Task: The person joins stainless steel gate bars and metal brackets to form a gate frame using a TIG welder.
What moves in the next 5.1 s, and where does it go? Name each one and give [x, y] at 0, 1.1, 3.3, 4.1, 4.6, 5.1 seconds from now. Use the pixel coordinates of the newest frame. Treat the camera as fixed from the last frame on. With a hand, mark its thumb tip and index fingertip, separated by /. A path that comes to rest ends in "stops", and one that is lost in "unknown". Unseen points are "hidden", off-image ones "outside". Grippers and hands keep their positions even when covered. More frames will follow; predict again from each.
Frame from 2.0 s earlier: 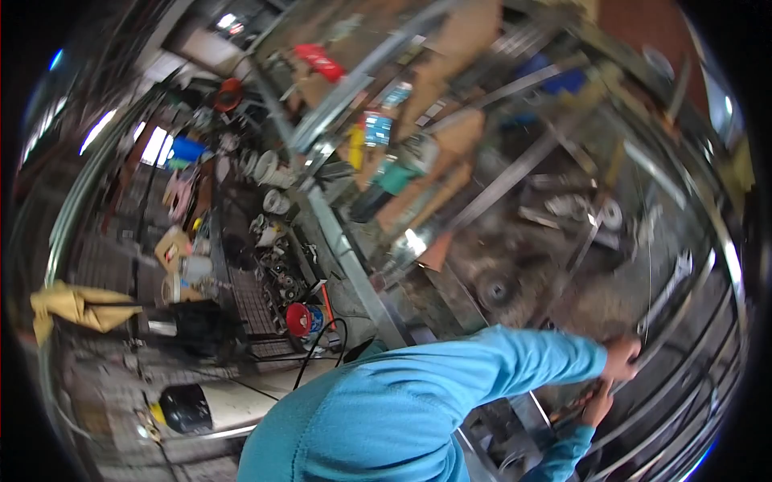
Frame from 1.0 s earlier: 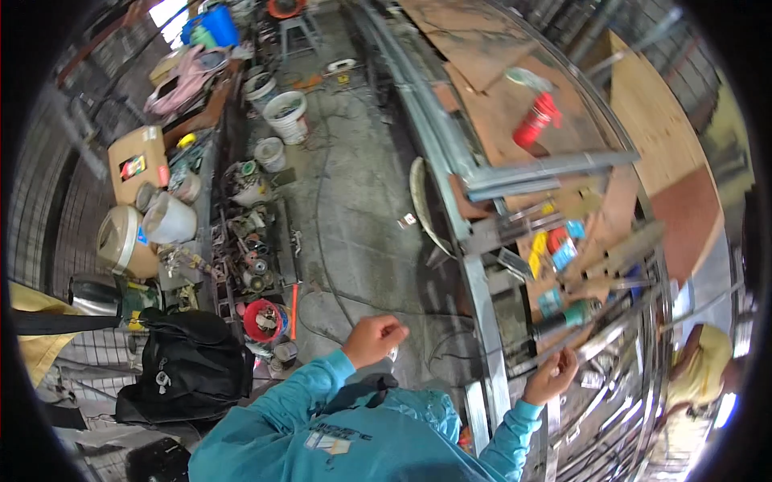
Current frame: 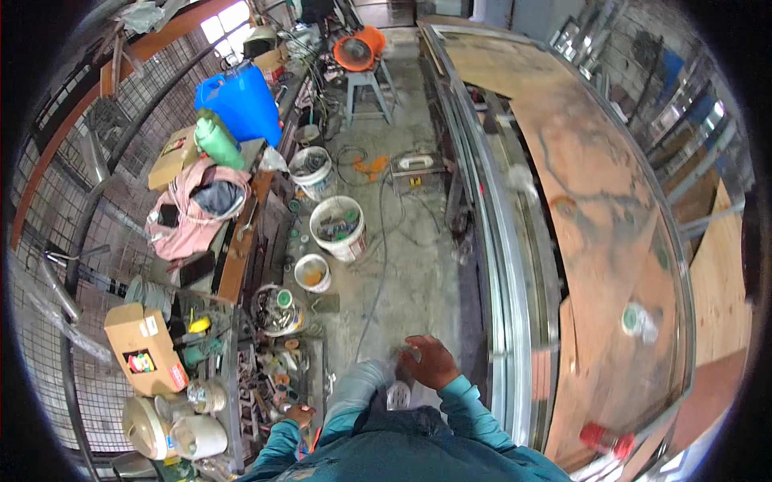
orange portable blower fan: [358, 49] [358, 49] outside outside [479, 15] [501, 35]
left hand: [317, 411]/[314, 412] [343, 85]/[341, 85] outside outside outside [506, 9]/[507, 8]
right hand: [402, 357]/[408, 341] [409, 89]/[413, 91] [411, 39]/[413, 43] [420, 45]/[421, 48] [426, 33]/[428, 39] [431, 40]/[432, 48]

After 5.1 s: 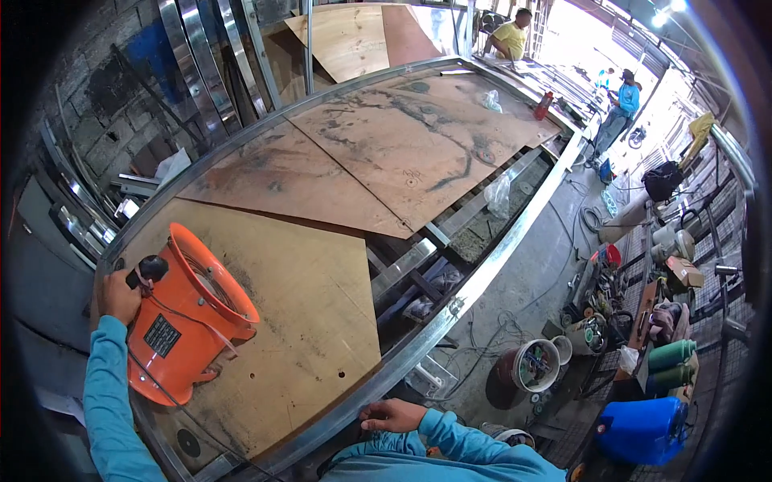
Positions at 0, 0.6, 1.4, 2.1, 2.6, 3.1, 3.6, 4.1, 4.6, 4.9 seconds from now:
left hand: [141, 285]/[133, 284] [146, 299]/[137, 287] [143, 288]/[129, 290] [149, 276]/[136, 275] [146, 277]/[135, 272] [133, 302]/[124, 267] [205, 455]/[188, 441] [241, 463]/[221, 453] [247, 460]/[240, 454] [332, 462]/[328, 458]
right hand: [365, 425]/[364, 419] [359, 419]/[364, 420] [358, 421]/[364, 420] [373, 432]/[378, 426] [371, 433]/[377, 427] [387, 442]/[391, 434] [402, 462]/[405, 454] [409, 466]/[411, 459] [410, 451]/[414, 444] [447, 474]/[450, 468]

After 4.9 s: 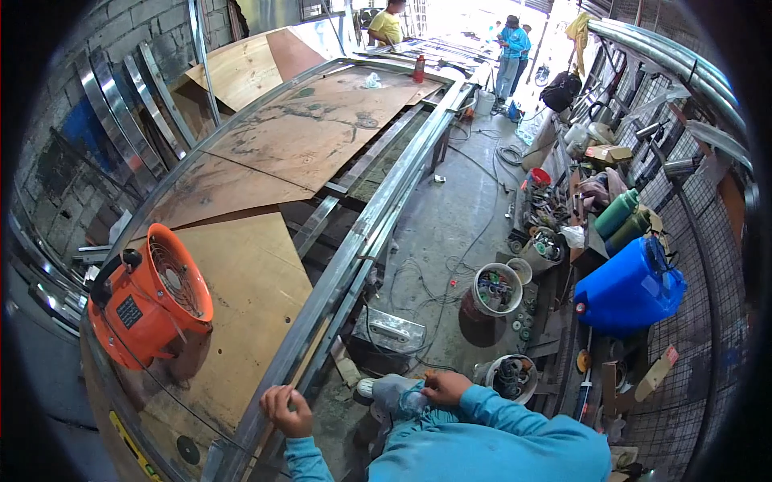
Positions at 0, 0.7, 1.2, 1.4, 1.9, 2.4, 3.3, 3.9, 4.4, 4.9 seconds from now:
left hand: [293, 392]/[290, 390] [122, 276]/[106, 267] [126, 267]/[109, 266] [124, 269]/[107, 267] [126, 261]/[108, 261] [120, 260]/[110, 263] [120, 257]/[108, 262] [123, 254]/[110, 259] [136, 316]/[115, 306] [180, 410]/[160, 393]
right hand: [424, 392]/[427, 388] [444, 364]/[449, 361] [424, 396]/[430, 393] [421, 394]/[428, 391] [431, 405]/[438, 403] [428, 401]/[436, 398] [429, 404]/[437, 403] [435, 415]/[443, 414] [431, 414]/[438, 411] [445, 370]/[448, 368]

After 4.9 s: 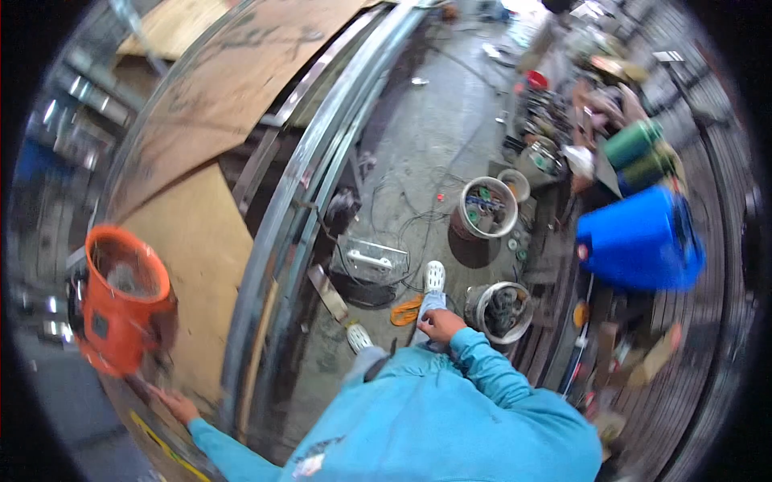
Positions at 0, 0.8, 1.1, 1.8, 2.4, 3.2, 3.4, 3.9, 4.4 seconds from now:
left hand: [164, 389]/[144, 379] [414, 296]/[411, 300] [395, 243]/[393, 243] [476, 37]/[476, 40] [491, 2]/[490, 4] outside outside outside outside
right hand: [418, 326]/[423, 321] [475, 190]/[475, 193] [472, 169]/[475, 175] [505, 140]/[508, 149] [510, 42]/[510, 46] [504, 8]/[505, 10] [494, 2]/[495, 4] outside outside

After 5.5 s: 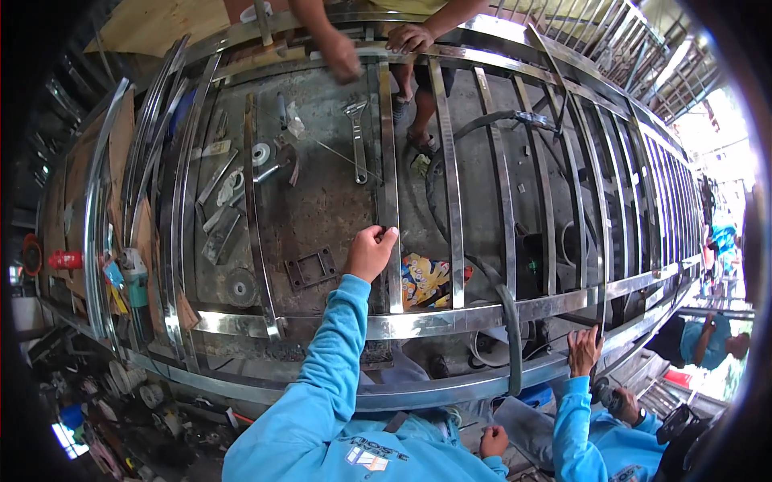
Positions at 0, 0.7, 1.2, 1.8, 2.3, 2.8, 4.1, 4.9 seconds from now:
left hand: [391, 228]/[383, 241] [392, 217]/[385, 220] [387, 216]/[383, 218] [395, 216]/[388, 221] [393, 217]/[381, 221] [398, 213]/[387, 218] [402, 211]/[386, 223] [408, 223]/[394, 227]
right hand: [488, 427]/[488, 430] [596, 339]/[587, 327] [469, 423]/[468, 420] [487, 431]/[490, 433] [537, 275]/[536, 275] [492, 205]/[491, 202] [387, 251]/[385, 257] [393, 262]/[405, 255]

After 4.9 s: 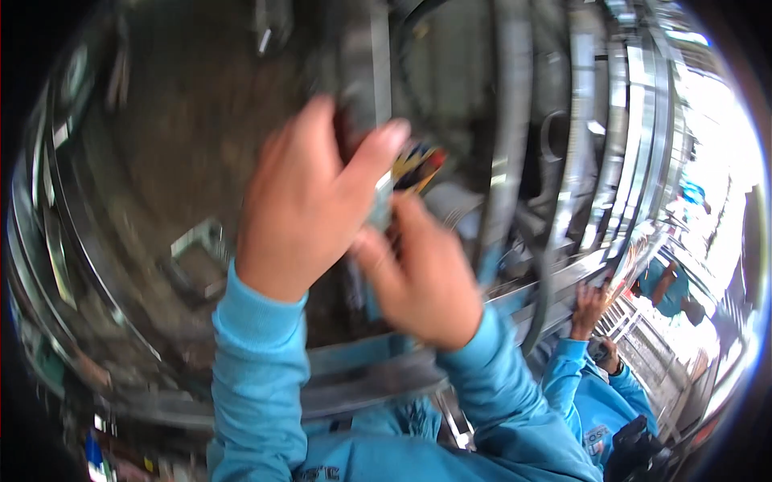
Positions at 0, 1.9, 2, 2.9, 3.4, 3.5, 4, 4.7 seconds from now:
black TIG welding torch: hidden [449, 311] [444, 311] [468, 306] [489, 283] [579, 286] [284, 410] hidden
left hand: [391, 133]/[350, 138] [394, 125]/[349, 134] [392, 124]/[348, 133] [406, 81]/[381, 86] [423, 100]/[388, 113] [401, 103]/[364, 110] [275, 459]/[305, 425] outside
right hand: [357, 237]/[380, 204] [501, 360]/[501, 297] [496, 358]/[496, 296] [502, 356]/[509, 313] [523, 354]/[555, 290] [583, 380]/[637, 292] outside/[323, 466] unknown

